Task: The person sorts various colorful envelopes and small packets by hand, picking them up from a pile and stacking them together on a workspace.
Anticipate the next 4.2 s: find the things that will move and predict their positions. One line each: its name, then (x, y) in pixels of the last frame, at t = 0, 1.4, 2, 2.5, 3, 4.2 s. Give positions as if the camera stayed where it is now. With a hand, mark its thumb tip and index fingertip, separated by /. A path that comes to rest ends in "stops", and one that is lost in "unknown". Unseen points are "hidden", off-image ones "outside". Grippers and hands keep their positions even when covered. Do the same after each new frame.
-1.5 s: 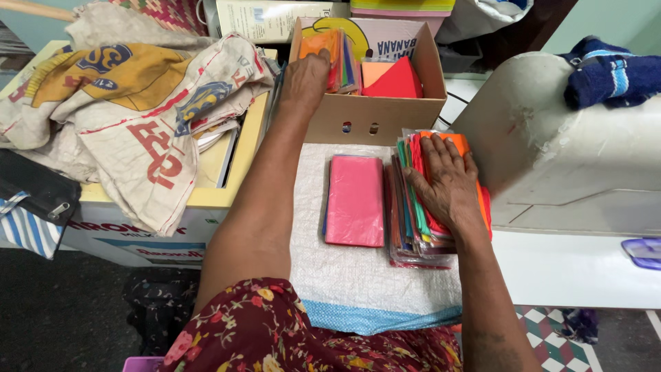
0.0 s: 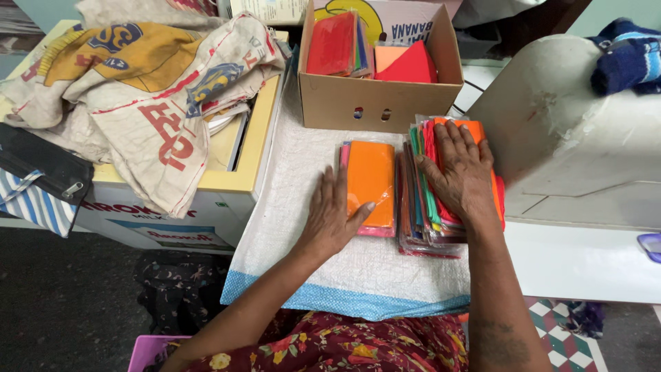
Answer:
red fabric packet: (330, 44) (351, 39) (390, 74) (368, 181) stops
left hand: (375, 206)/(342, 167) (340, 60)/(346, 54) (360, 88)/(359, 82) (368, 226)/(374, 218) (396, 222)/(376, 186) (357, 166)/(339, 162)

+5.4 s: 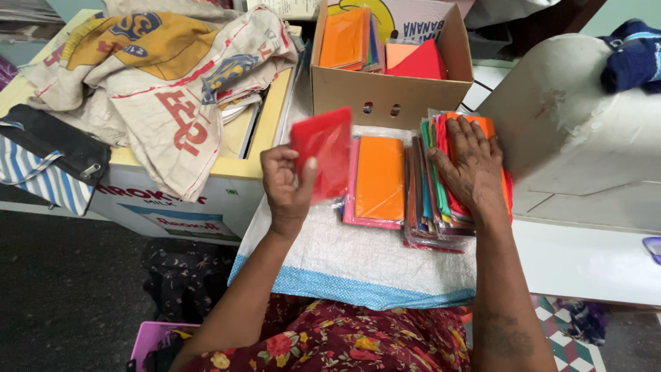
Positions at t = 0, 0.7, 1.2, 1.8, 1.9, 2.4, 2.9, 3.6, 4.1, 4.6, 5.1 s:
red fabric packet: (322, 155) (315, 152) (375, 175) (371, 132) (368, 156) (380, 178) stops
orange fabric packet: (344, 38) (344, 38) (344, 38) (344, 38) (344, 38) (344, 38) (344, 38) (344, 38) (344, 38) (344, 19) (343, 7)
bundle of assorted colorful packets: (371, 41) (371, 41) (371, 41) (371, 41) (371, 41) (371, 41) (371, 41) (371, 41) (371, 41) (358, 19) (351, 12)
left hand: (314, 160)/(296, 151) (316, 176)/(309, 166) (371, 150)/(373, 150) (352, 135)/(344, 119) (354, 147)/(345, 130) (370, 182)/(351, 158) (356, 165)/(339, 147) (371, 142)/(346, 117) (391, 58)/(351, 32) (365, 51)/(340, 29) (349, 56)/(357, 33)

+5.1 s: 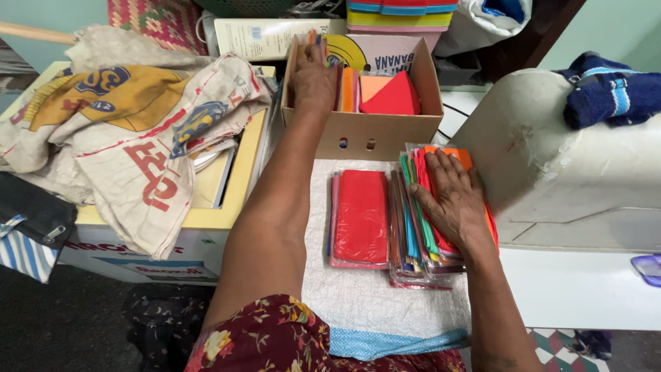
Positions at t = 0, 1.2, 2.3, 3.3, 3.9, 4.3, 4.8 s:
orange fabric packet: (309, 50) (314, 78) (300, 222) (310, 219) (375, 160) (350, 209) (357, 213)
red folded cloth: hidden (277, 78) (269, 231) (293, 245) (299, 242) (298, 242) (292, 243)
bundle of assorted colorful packets: (318, 52) (259, 77) (249, 247) (217, 274) stops
left hand: (320, 93)/(327, 70) (289, 112)/(252, 76) (270, 251)/(258, 226) (287, 244)/(297, 221) (295, 256)/(281, 221) (294, 257)/(280, 222) (291, 258)/(272, 221)
right hand: (411, 188)/(433, 154) (412, 190)/(433, 155) (296, 275)/(304, 231) (330, 255)/(328, 254) (388, 208)/(388, 198) (364, 256)/(357, 238) (357, 262)/(349, 244)

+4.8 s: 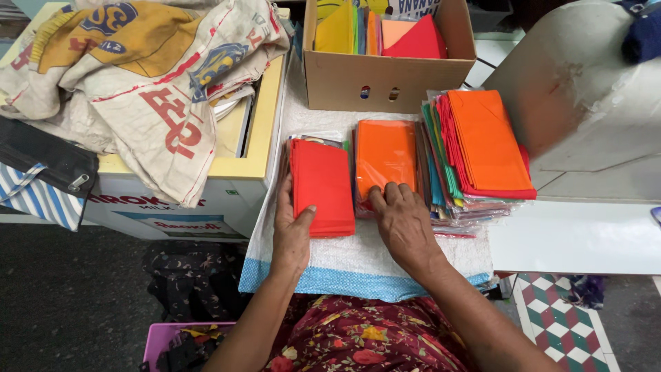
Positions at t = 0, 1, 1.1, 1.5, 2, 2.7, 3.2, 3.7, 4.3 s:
red folded cloth: (322, 187) (385, 163) stops
left hand: (316, 207)/(294, 171) (381, 179)/(350, 143) (384, 177)/(347, 143) (358, 163)/(346, 142) (359, 162)/(349, 143) (363, 175)/(347, 148) (321, 197)/(310, 176) (309, 206)/(286, 186) (289, 210)/(280, 212)
right hand: (384, 210)/(375, 191) (450, 196)/(451, 183) (472, 169)/(474, 157) (406, 224)/(405, 217) (378, 221)/(379, 216) (461, 138)/(460, 127) (440, 125)/(453, 97) stops

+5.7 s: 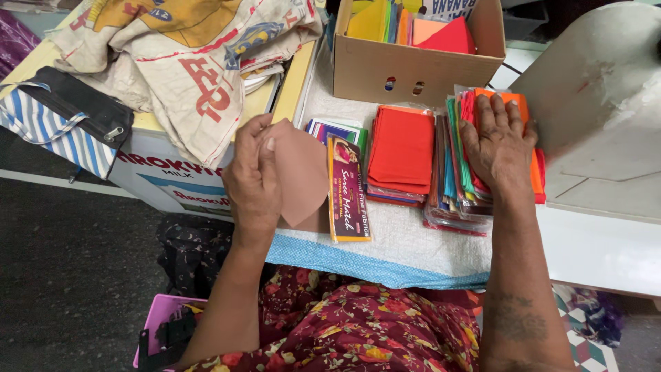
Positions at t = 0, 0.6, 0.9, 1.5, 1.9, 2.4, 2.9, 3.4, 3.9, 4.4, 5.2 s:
brown folded cloth: (296, 173) (294, 175) (317, 154) (374, 136) (323, 214) (321, 193) (362, 215) (367, 212) (377, 162) (404, 143) (404, 145)
left hand: (268, 139)/(265, 122) (262, 144)/(259, 126) (290, 145)/(284, 120) (317, 175)/(316, 165) (299, 157)/(302, 150) (292, 152)/(295, 143) (322, 168)/(336, 154) (346, 180)/(340, 165) (350, 140)/(344, 116) (387, 125)/(384, 108) (380, 126)/(384, 115)
right hand: (464, 124)/(484, 97) (387, 171)/(396, 120) (335, 158)/(336, 109) (421, 65)/(423, 42) (396, 179)/(372, 161) (376, 269)/(348, 223) (394, 186)/(391, 173) (400, 179)/(395, 184) (409, 157)/(416, 115) (438, 132)/(436, 124) (378, 162)/(390, 135)

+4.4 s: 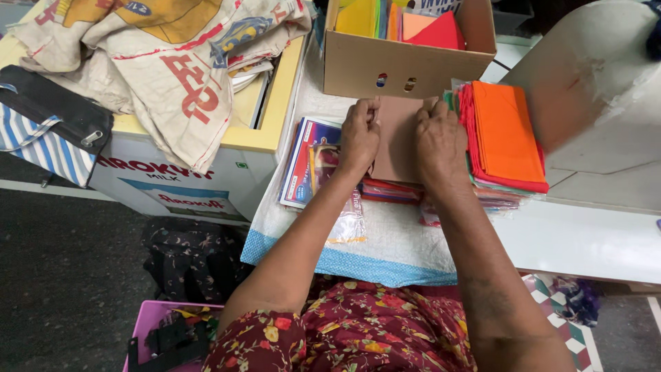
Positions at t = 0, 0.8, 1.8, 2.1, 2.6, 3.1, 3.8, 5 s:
yellow packet with purple Saree Match label: (336, 193) (336, 193) (336, 193) (336, 193) (336, 193) (332, 197) (373, 164) (400, 150)
left hand: (376, 121)/(373, 103) (370, 122)/(373, 110) (371, 147)/(365, 112) (371, 149)/(367, 112) (367, 128)/(358, 107) (315, 182)/(300, 173) (340, 181)/(327, 170) (377, 153)/(367, 133)
right hand: (428, 127)/(426, 119) (369, 159)/(379, 131) (379, 135)/(405, 116) (379, 133)/(408, 113) (393, 151)/(395, 130) (318, 233)/(340, 208) (390, 193)/(402, 159) (402, 179)/(411, 166)

